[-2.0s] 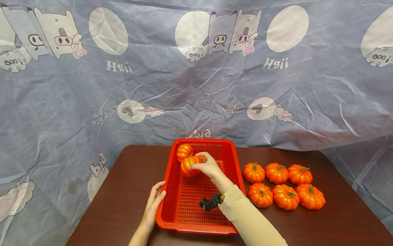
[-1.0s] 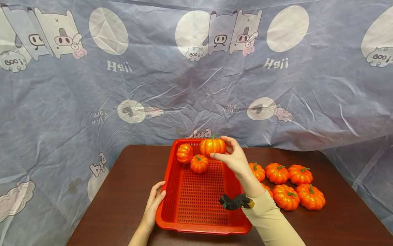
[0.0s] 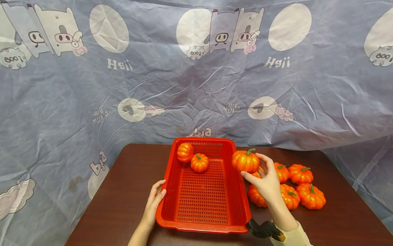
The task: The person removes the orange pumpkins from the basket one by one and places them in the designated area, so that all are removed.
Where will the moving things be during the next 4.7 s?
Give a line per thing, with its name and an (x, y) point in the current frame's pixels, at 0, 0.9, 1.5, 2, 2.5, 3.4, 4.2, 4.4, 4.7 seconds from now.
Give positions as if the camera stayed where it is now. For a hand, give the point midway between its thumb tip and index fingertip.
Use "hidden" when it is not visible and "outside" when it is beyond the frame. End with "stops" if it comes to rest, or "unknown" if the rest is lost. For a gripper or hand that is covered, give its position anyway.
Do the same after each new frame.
orange toy pumpkin: (246, 162) (259, 188) (264, 202) (267, 215) (269, 218) stops
right hand: (254, 163) (268, 189) (270, 205) (273, 215) (276, 220) (277, 217) (275, 174) (270, 164) (259, 151)

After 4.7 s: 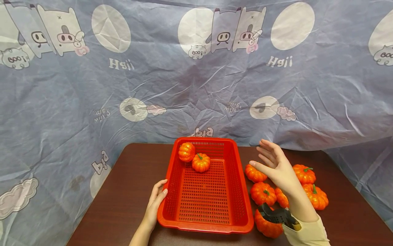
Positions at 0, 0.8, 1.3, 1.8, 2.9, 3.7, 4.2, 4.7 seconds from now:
right hand: (261, 151) (231, 138) (214, 140) (209, 145) (207, 159) (209, 163) (209, 166) (209, 160)

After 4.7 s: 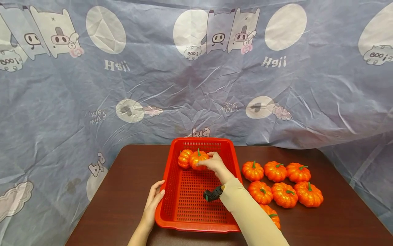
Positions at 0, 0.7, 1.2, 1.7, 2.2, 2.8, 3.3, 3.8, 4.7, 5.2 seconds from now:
orange toy pumpkin: (199, 161) (197, 154) (209, 150) (227, 151) (251, 157) (269, 170) (278, 186) (288, 201) (295, 218) (296, 221)
right hand: (206, 160) (206, 153) (219, 149) (238, 151) (262, 156) (280, 169) (289, 186) (297, 200) (306, 218) (306, 221)

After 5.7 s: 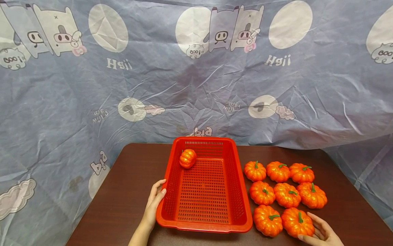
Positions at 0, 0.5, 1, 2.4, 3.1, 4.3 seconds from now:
right hand: (309, 223) (315, 205) (308, 178) (249, 135) (224, 134) (203, 143)

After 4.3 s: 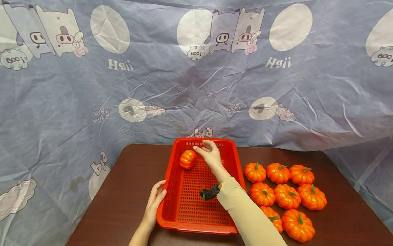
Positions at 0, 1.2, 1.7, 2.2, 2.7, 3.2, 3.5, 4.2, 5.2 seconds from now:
orange toy pumpkin: (188, 160) (188, 159) (188, 161) (188, 165) (189, 165) (188, 159) (191, 154) (210, 147) (250, 151)
right hand: (203, 144) (197, 158) (197, 158) (197, 160) (196, 161) (197, 155) (200, 150) (219, 143) (262, 151)

